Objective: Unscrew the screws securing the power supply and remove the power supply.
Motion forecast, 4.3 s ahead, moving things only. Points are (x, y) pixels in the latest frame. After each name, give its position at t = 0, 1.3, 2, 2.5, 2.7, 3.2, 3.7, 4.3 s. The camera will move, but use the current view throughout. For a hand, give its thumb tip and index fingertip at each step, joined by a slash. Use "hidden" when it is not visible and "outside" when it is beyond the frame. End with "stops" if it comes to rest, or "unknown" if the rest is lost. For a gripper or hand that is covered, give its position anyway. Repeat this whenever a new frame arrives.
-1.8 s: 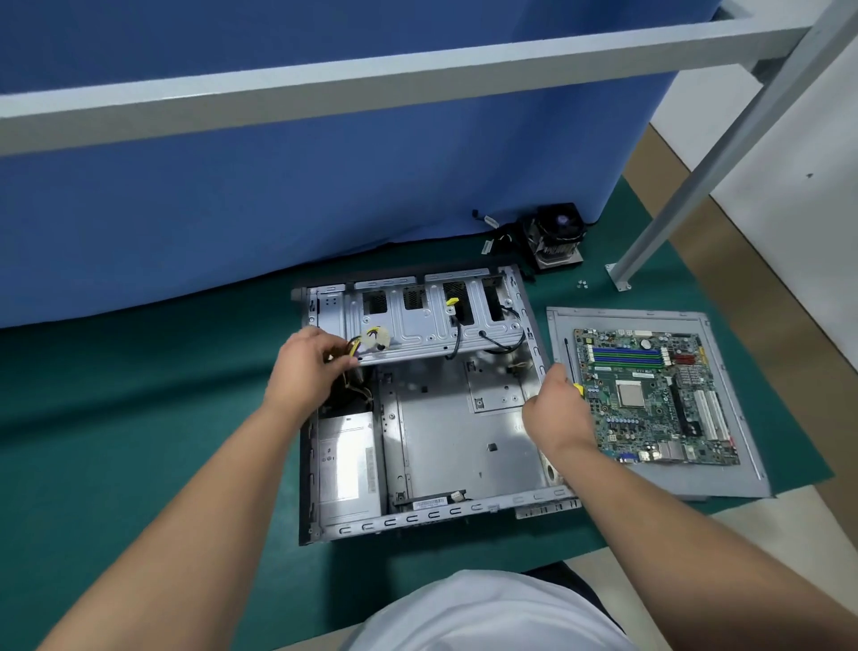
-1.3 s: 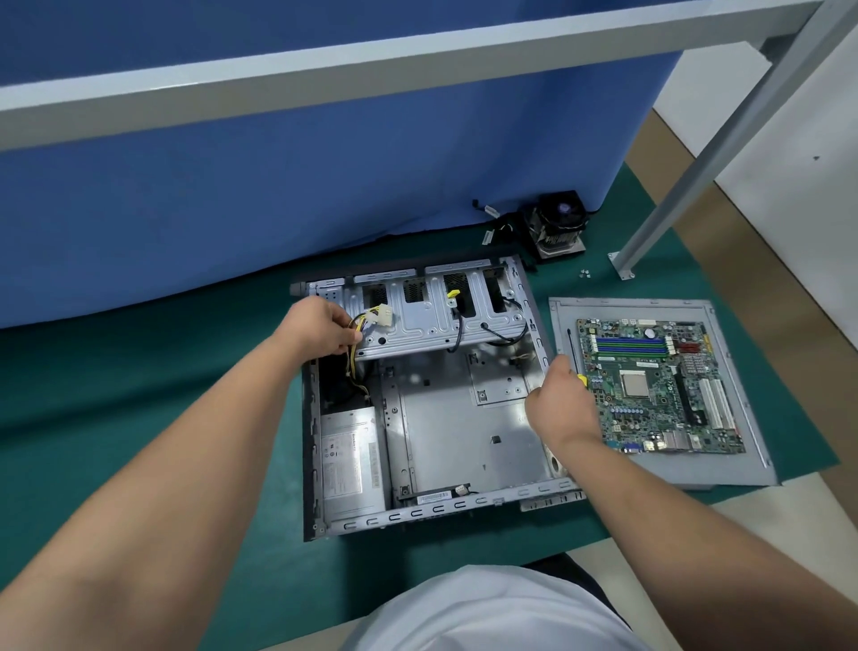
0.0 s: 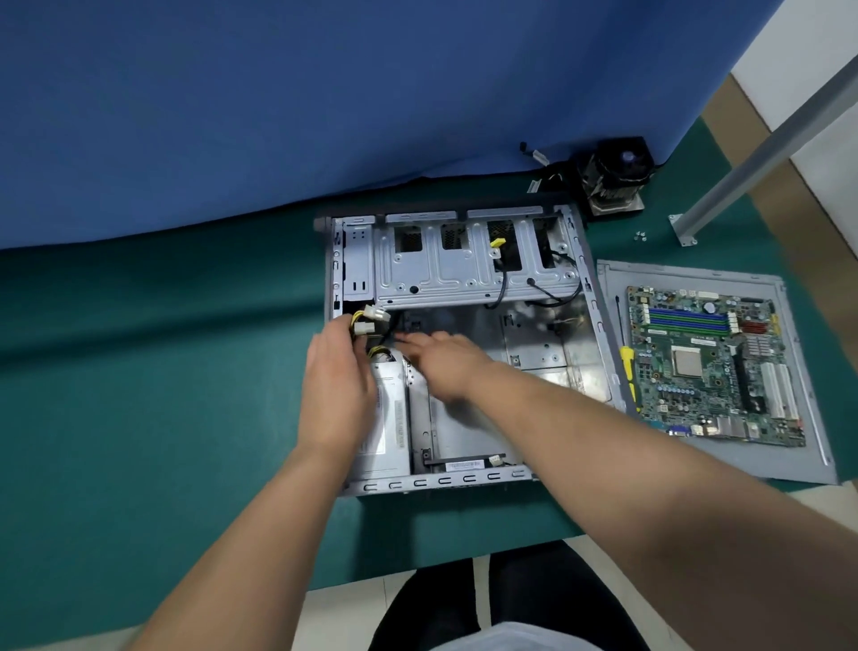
black cable with white tag: hidden (426, 380) (449, 351) (430, 364) (431, 367) (414, 381) (441, 397) (454, 403)
left hand: (354, 341)/(357, 330) (359, 340)/(359, 326) (360, 340)/(363, 326) (360, 340)/(368, 331) (361, 340)/(367, 329) (362, 340)/(364, 327) (362, 338)/(366, 327) (368, 326)/(361, 313)
right hand: (441, 374)/(394, 341) (454, 385)/(450, 387) (475, 342)/(487, 330) (462, 334)/(445, 322) (447, 348)/(427, 352) (430, 353)/(428, 350) (439, 342)/(425, 335) (479, 387)/(462, 397)

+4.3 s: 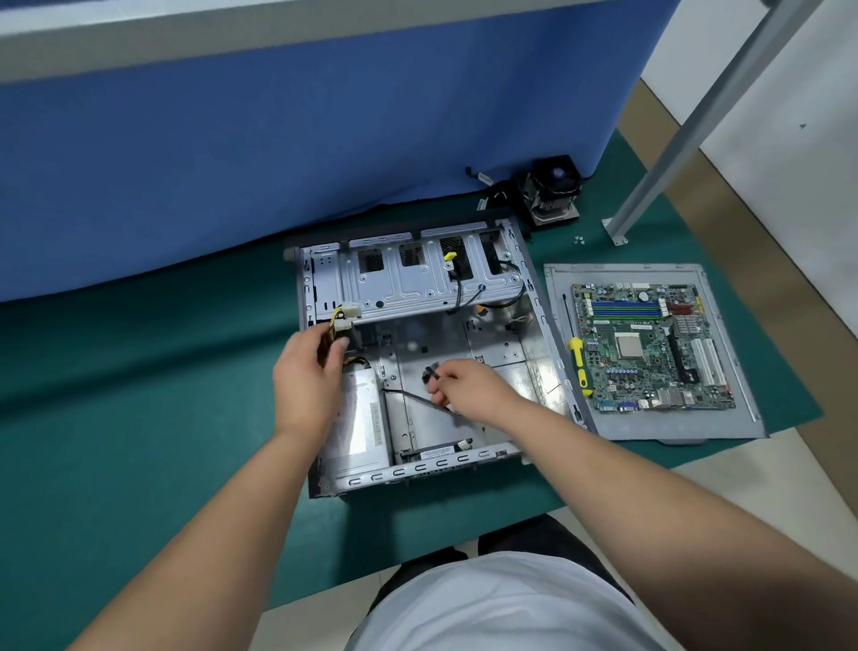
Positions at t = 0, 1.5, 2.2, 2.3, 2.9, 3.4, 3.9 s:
black cable with white tag: (424, 399) (344, 238) (262, 264) (325, 269) (355, 278) (299, 222) (250, 327)
yellow and black power cable bundle: (338, 326) (352, 292) (340, 311) (339, 309) (336, 300) (341, 321) (341, 308)
left hand: (339, 337)/(332, 326) (368, 301)/(370, 302) (328, 278)/(335, 282) (334, 276)/(338, 276) (351, 314)/(327, 282) (341, 334)/(338, 312) (342, 319)/(340, 306)
right hand: (445, 382)/(430, 393) (352, 220)/(334, 220) (349, 325)/(339, 311) (337, 321)/(339, 322) (368, 249)/(362, 262) (316, 226)/(316, 229) (285, 252)/(281, 247)

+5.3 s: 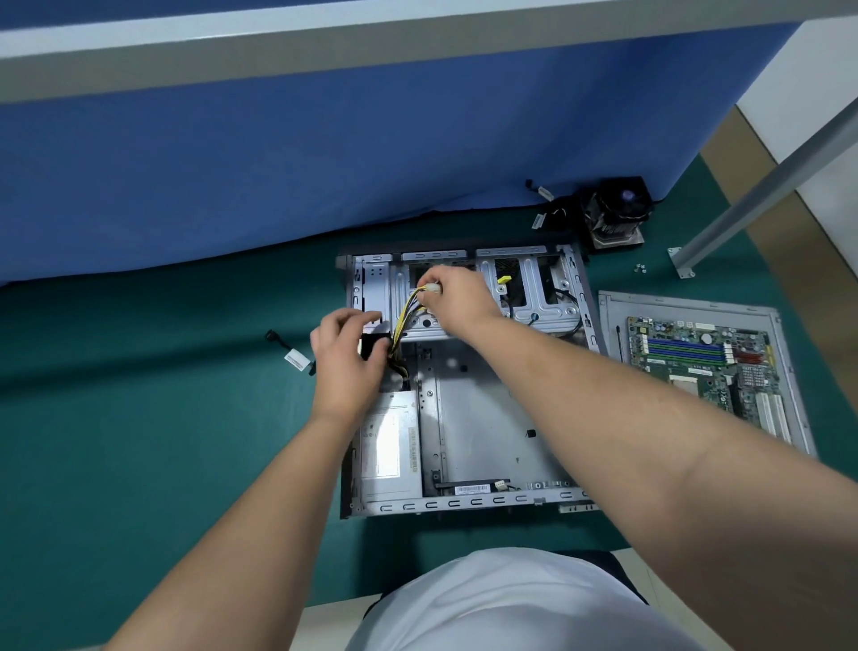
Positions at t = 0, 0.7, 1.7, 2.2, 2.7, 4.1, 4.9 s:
yellow and green screwdriver: (666, 381) (666, 381) (666, 381) (666, 381) (666, 381) (723, 375) (724, 423)
black cable with white tag: (308, 366) (315, 305) (314, 347) stops
left hand: (380, 342)/(377, 321) (311, 303)/(309, 304) (426, 359)/(425, 346) (382, 346)/(400, 323) (395, 340)/(405, 326) (430, 377)/(432, 346) (362, 390)/(363, 357)
right hand: (422, 293)/(419, 290) (483, 320)/(477, 307) (527, 319)/(530, 323) (531, 325)/(534, 327) (548, 322)/(540, 311) (649, 370)/(644, 375) (601, 393)/(616, 381)

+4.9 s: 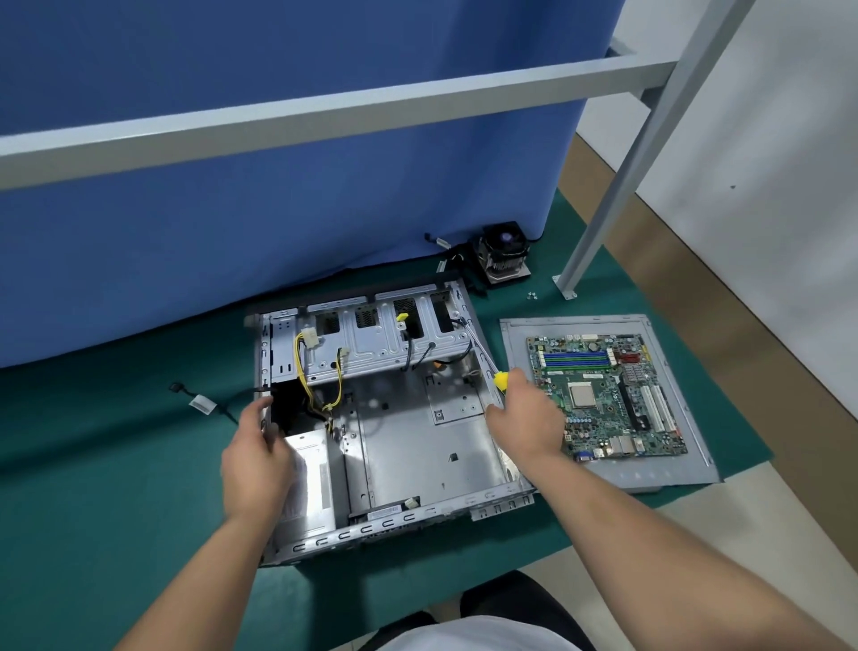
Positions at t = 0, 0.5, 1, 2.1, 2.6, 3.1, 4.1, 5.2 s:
open metal computer case: (382, 416) (389, 384) stops
yellow and green screwdriver: (503, 381) (494, 318) (451, 431) outside outside outside outside outside
left hand: (270, 435)/(270, 403) (289, 412)/(285, 385) (371, 410)/(375, 397) (378, 516)/(379, 506) (377, 513)/(379, 506) (388, 517)/(384, 518) (392, 524)/(386, 526) (384, 537)/(396, 531)
right hand: (497, 403)/(507, 390) (493, 354)/(504, 341) (452, 410)/(458, 402) (407, 593)/(393, 575) (403, 594)/(392, 576) (401, 594)/(410, 574) (398, 608)/(412, 616) (402, 598)/(382, 635)

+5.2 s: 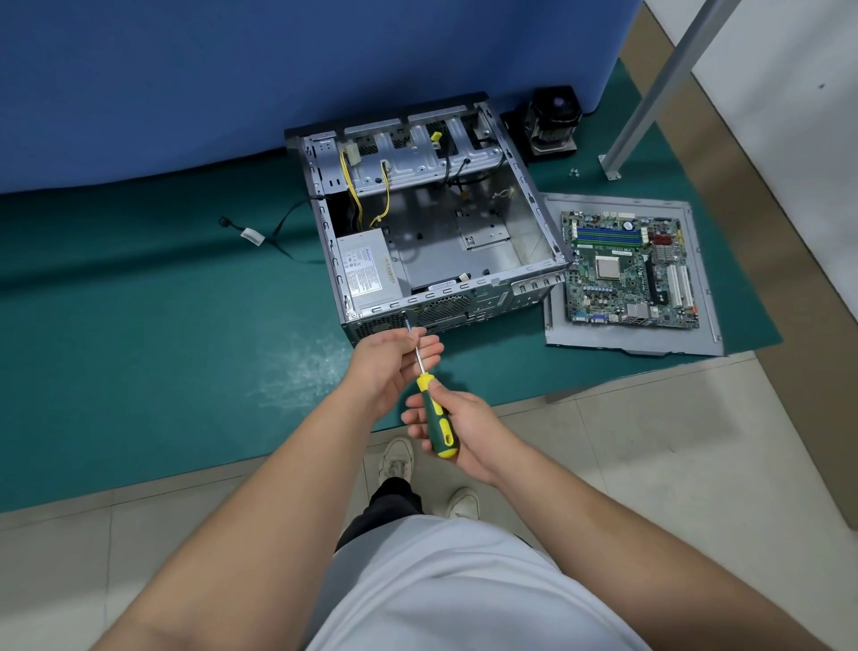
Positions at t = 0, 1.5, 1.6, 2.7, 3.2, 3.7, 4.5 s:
yellow and green screwdriver: (426, 384) (428, 384) (431, 383) (430, 385) (447, 378) (461, 268) (605, 164)
small silver screw: (406, 319) (407, 321) (407, 320) (408, 321) (406, 307) (425, 278) hidden
left hand: (415, 340)/(424, 339) (414, 349)/(426, 347) (423, 343)/(428, 347) (406, 319)/(411, 319) (399, 305)/(402, 305) (421, 278)/(418, 279) (530, 168)/(534, 157)
right hand: (427, 381)/(408, 406) (421, 394)/(416, 403) (416, 398)/(423, 400) (420, 393)/(432, 396) (441, 390)/(451, 385) (430, 271)/(430, 276) (586, 174)/(585, 178)

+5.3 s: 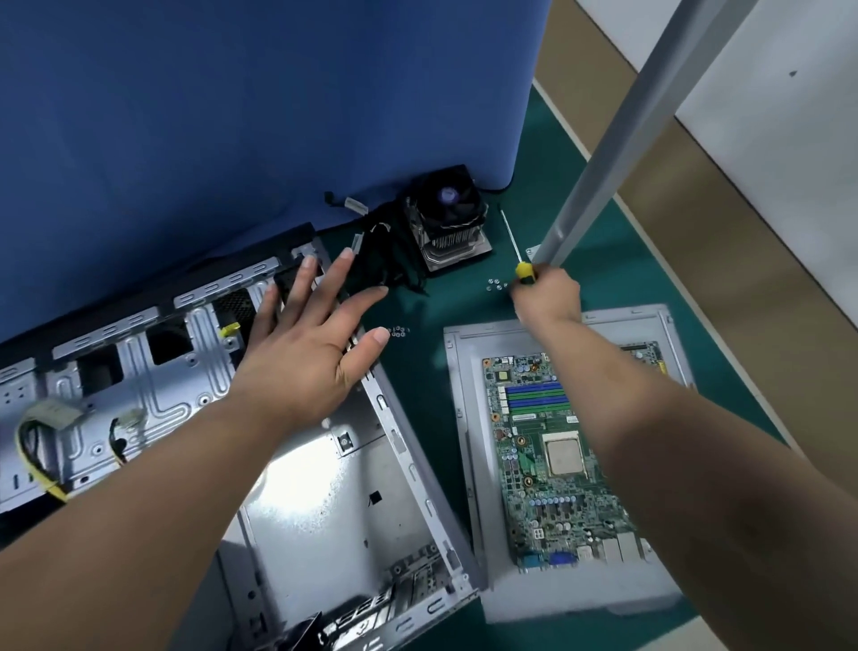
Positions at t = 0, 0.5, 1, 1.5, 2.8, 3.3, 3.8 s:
yellow and green screwdriver: (524, 271) (495, 422) outside outside outside outside outside
left hand: (376, 327)/(376, 283) (382, 365)/(396, 325) outside outside outside outside outside
right hand: (521, 284)/(520, 290) (474, 456)/(480, 441) outside outside outside outside outside

